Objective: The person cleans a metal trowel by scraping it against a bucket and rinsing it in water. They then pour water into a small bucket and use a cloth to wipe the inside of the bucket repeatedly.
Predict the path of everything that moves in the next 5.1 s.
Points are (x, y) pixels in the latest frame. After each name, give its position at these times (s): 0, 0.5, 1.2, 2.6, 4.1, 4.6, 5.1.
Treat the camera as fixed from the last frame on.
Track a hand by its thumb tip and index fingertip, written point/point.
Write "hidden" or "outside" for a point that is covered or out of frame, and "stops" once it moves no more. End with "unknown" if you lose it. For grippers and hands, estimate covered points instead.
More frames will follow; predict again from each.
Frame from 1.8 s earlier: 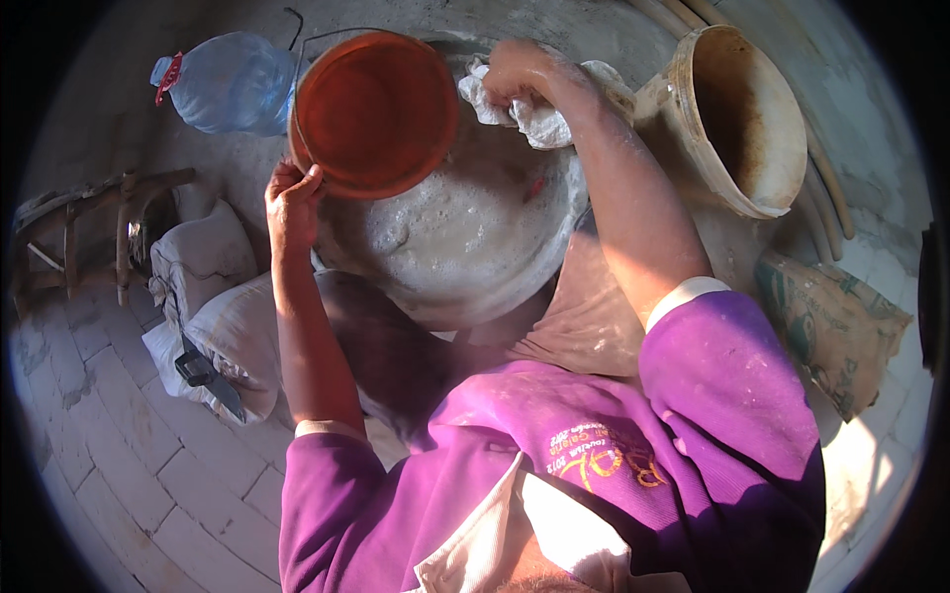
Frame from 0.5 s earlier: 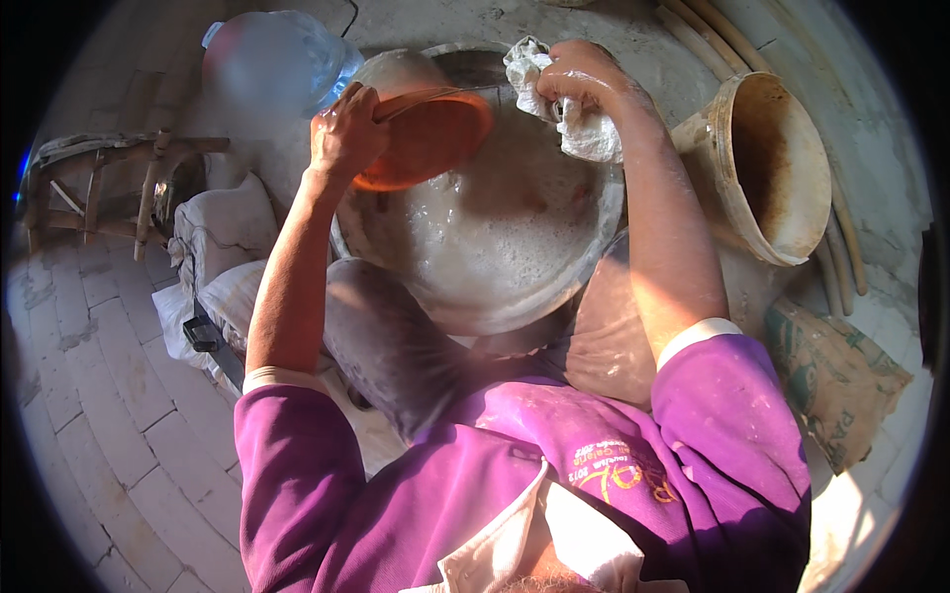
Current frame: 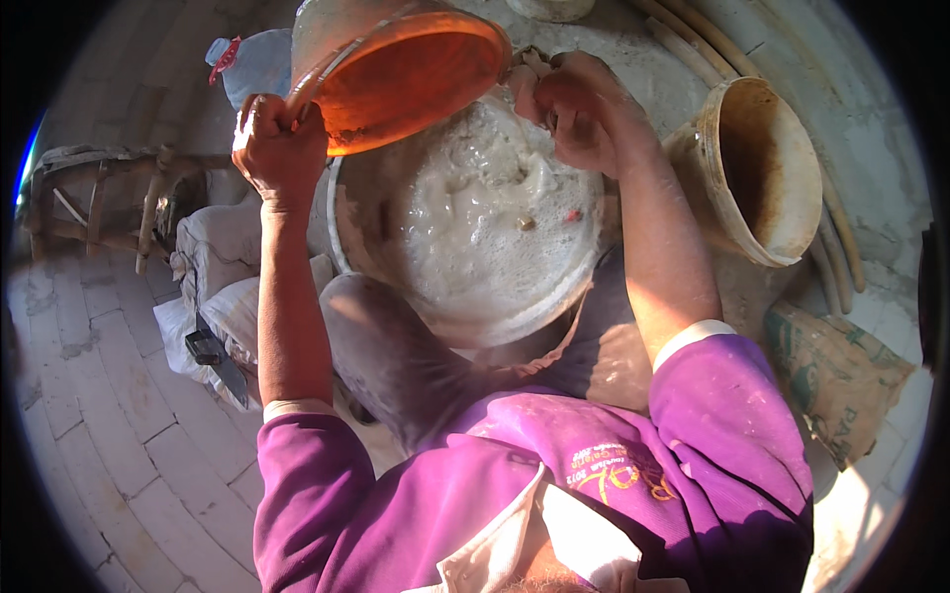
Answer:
orange plastic bucket with wire handle: (393, 71) (450, 130) (489, 176) (512, 195) (525, 199) (514, 202) (507, 211)
crumpled white cloth: (561, 116) (579, 85) (503, 195) (556, 189) (563, 205) (554, 207) (542, 214)
left hand: (304, 107)/(294, 117) (387, 158)/(379, 144) (424, 171)/(420, 156) (448, 194)/(442, 173) (464, 200)/(472, 184) (461, 187)/(463, 179) (448, 184)/(453, 162)
right hand: (554, 95)/(552, 103) (585, 39)/(559, 9) (482, 177)/(481, 171) (496, 174)/(501, 167) (495, 189)/(506, 178) (496, 191)/(505, 191) (461, 208)/(460, 198)

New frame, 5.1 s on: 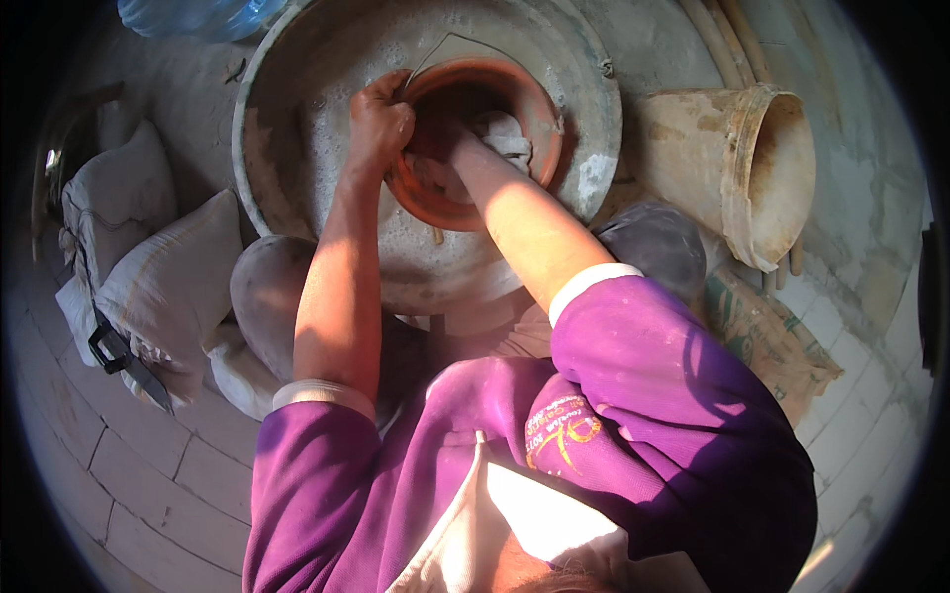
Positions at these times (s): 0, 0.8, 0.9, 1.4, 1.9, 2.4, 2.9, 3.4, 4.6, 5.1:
orange plastic bucket with wire handle: (475, 144) (474, 128) (493, 115) (484, 117) (467, 132) (454, 96) (472, 105) (469, 59) (435, 90) (456, 109)
crumpled white cloth: (502, 142) (525, 108) (547, 97) (528, 97) (513, 116) (502, 73) (510, 120) (438, 87) (509, 25) (671, 60)
left hand: (402, 103)/(412, 74) (399, 85)/(412, 56) (417, 76)/(428, 49) (407, 134)/(392, 96) (426, 97)/(416, 74) (392, 61)/(393, 37) (417, 74)/(405, 64) (384, 48)/(377, 28) (364, 22)/(353, 23) (392, 103)/(384, 98)
right hand: (404, 127)/(401, 113) (429, 101)/(425, 98) (449, 82)/(444, 74) (432, 102)/(436, 87) (413, 114)/(407, 105) (416, 104)/(417, 87) (429, 72)/(417, 71) (407, 39)/(406, 32) outside outside

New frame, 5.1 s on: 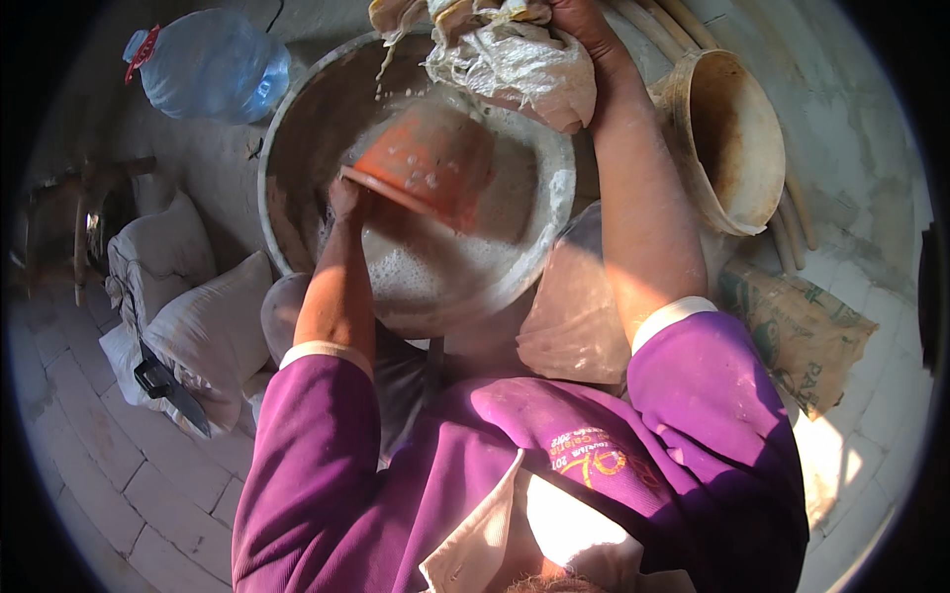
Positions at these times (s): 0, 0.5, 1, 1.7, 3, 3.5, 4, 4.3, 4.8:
orange plastic bucket with wire handle: (420, 166) (387, 155) (338, 147) (211, 20) (460, 133) (460, 131) (403, 120) (348, 142) (235, 159)
crumpled white cloth: (497, 56) (536, 52) (479, 46) (449, 118) (366, 213) stops
left hand: (362, 175)/(355, 172) (316, 169)/(308, 160) (277, 183)/(271, 179) (101, 153)/(83, 176) (494, 216)/(509, 223) (496, 215)/(510, 230) (342, 172)/(295, 148) (232, 152)/(229, 148) (171, 206)/(178, 214)
right hand: outside outside outside/(438, 1) (417, 90)/(410, 88) (479, 40)/(490, 29) (487, 27)/(485, 15) (519, 25)/outside outside (459, 249)/(467, 248)

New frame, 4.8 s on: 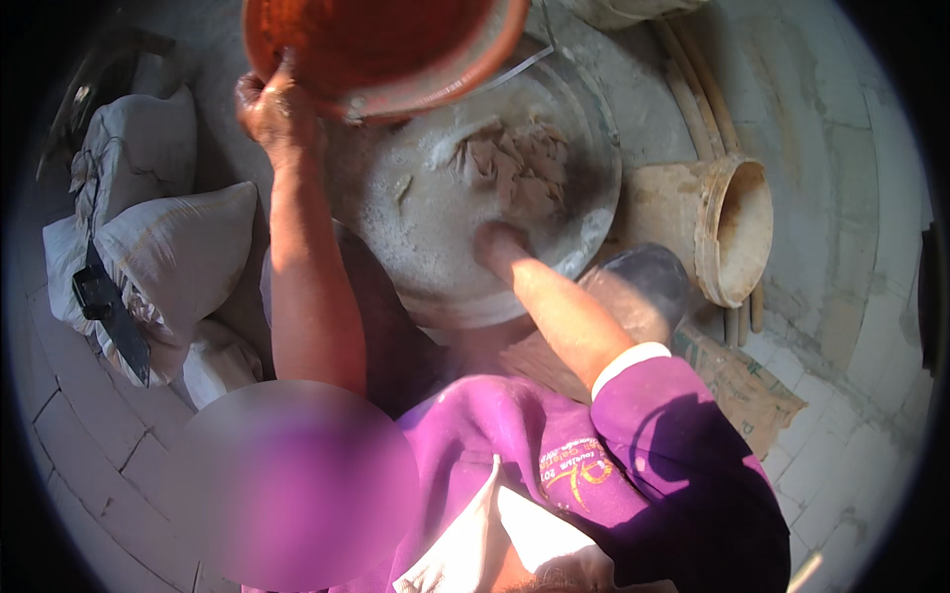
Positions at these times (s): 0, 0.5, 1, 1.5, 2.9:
orange plastic bucket with wire handle: (383, 47) (470, 64) (442, 99) (410, 89) (420, 107)
metal trowel with wooden handle: (533, 239) (557, 223) (583, 206) (612, 106) (508, 93)
left hand: (286, 45)/(281, 59) (360, 63)/(355, 63) (339, 86)/(345, 59) (332, 60)/(315, 46) (415, 20)/(376, 9)
right hand: (484, 250)/(489, 252) (487, 231)/(498, 226) (611, 236)/(616, 220) (645, 188)/(645, 159) (552, 136)/(532, 100)

